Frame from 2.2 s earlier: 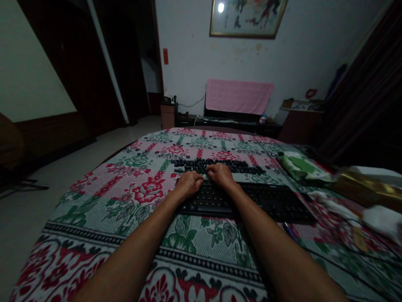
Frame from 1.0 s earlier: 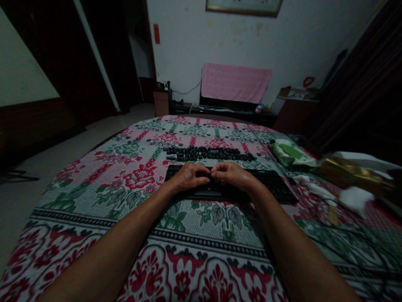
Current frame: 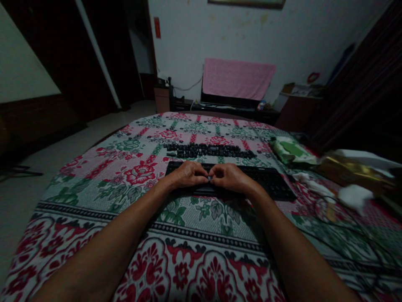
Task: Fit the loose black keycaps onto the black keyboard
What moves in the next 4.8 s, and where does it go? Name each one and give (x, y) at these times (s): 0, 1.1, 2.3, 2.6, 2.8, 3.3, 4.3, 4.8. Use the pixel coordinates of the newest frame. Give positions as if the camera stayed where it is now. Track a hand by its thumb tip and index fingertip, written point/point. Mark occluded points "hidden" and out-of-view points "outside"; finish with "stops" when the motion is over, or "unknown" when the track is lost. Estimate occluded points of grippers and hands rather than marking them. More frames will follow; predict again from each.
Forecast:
black keycap: hidden hidden hidden hidden hidden hidden (193, 157) (201, 164)
left hand: (206, 180)/(209, 180) (208, 182)/(206, 184) (205, 181)/(205, 184) (206, 180)/(206, 183) (196, 164)/(196, 165) (188, 159)/(187, 161) (187, 158)/(188, 160) (201, 159)/(202, 163)
right hand: (214, 181)/(210, 178) (214, 185)/(210, 184) (213, 184)/(210, 185) (213, 184)/(211, 185) (211, 180)/(210, 183) (197, 157)/(195, 152) (195, 155)/(194, 153) (204, 163)/(202, 161)

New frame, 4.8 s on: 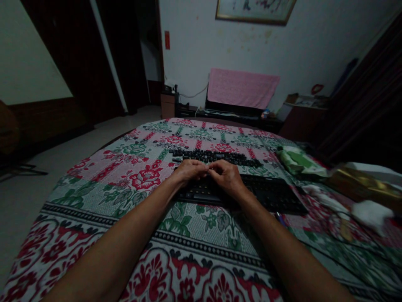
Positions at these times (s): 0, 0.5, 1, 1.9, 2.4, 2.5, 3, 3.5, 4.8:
black keycap: (208, 171) (210, 177) (212, 182) (210, 191) (210, 192) (210, 193) (210, 192) (209, 193) hidden
left hand: (208, 167)/(208, 170) (209, 178)/(209, 175) (209, 184)/(210, 182) (206, 192)/(209, 191) (209, 191)/(208, 191) (209, 190)/(208, 191) (208, 189)/(208, 191) (209, 190)/(208, 191) (197, 169)/(197, 166)
right hand: (211, 170)/(209, 168) (214, 179)/(210, 175) (214, 186)/(211, 183) (213, 193)/(212, 193) (213, 194)/(213, 191) (213, 194)/(212, 191) (213, 190)/(213, 192) (212, 190)/(213, 193) (226, 195)/(219, 187)

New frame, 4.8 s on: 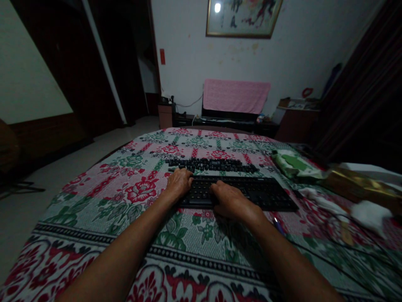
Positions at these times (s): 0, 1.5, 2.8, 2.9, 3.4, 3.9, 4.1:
left hand: (192, 178)/(193, 175) (192, 170)/(193, 170) (199, 192)/(196, 193) stops
right hand: (221, 204)/(214, 196) (214, 173)/(211, 172) (203, 192)/(202, 193) (203, 191)/(202, 193) (202, 194)/(203, 194) stops

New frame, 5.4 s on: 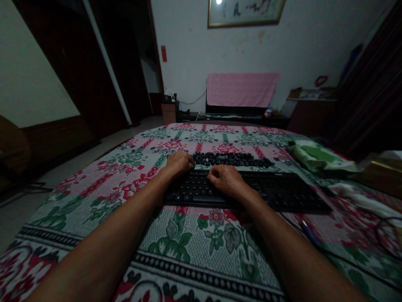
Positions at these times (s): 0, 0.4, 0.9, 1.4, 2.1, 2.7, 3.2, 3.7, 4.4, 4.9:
black keycap: (193, 165) (197, 167) (198, 190) (197, 191) hidden hidden hidden hidden hidden hidden
black keycap: hidden hidden hidden hidden hidden (188, 165) (188, 166) (193, 176) (190, 191) (190, 191)
left hand: (191, 166)/(193, 164) (197, 168)/(197, 169) (197, 191)/(194, 192) (197, 191)/(195, 190) (181, 157)/(182, 157) (187, 164)/(188, 165) (186, 165)/(188, 164) (193, 177)/(194, 178) (191, 190)/(189, 191) (191, 190)/(188, 190)
right hand: (210, 176)/(210, 177) (210, 176)/(210, 177) (204, 190)/(200, 190) (199, 191)/(203, 191) (204, 173)/(204, 175) (204, 178)/(204, 181) (205, 179)/(205, 181) (205, 179)/(205, 181) (203, 179)/(202, 180) (192, 189)/(195, 191)

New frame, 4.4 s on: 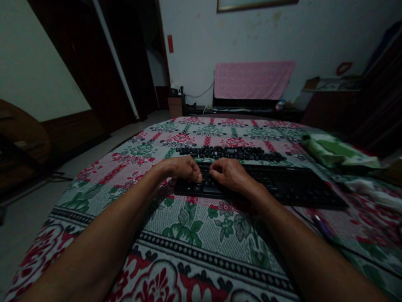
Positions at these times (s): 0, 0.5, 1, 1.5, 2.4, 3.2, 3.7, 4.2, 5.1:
black keycap: hidden hidden hidden hidden (192, 158) (196, 164) (193, 180) (193, 183) (196, 182)
left hand: (202, 182)/(199, 183) (202, 182)/(199, 182) (200, 183)/(197, 183) (191, 161)/(189, 163) (191, 158)/(192, 157) (196, 166)/(199, 166) (192, 179)/(194, 177) (193, 181)/(195, 178) (193, 183)/(193, 181)
right hand: (213, 171)/(212, 172) (202, 180)/(205, 182) (202, 182)/(204, 183) (207, 167)/(207, 171) (209, 172)/(209, 174) (210, 172)/(208, 172) (202, 178)/(197, 177) (200, 182)/(197, 179) (197, 180)/(200, 183)

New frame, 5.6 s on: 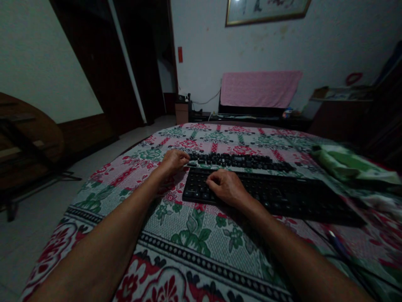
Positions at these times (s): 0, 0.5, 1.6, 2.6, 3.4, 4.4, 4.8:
black keycap: hidden (190, 165) (185, 166) (193, 187) stops
left hand: (189, 160)/(189, 159) (191, 163)/(190, 167) (181, 168)/(183, 169) (187, 190)/(193, 187) (187, 189)/(193, 187) (190, 187)/(187, 187) (190, 189)/(188, 189)
right hand: (209, 180)/(209, 183) (209, 181)/(208, 183) (209, 181)/(209, 183) (201, 187)/(198, 187) (200, 189)/(197, 187) stops

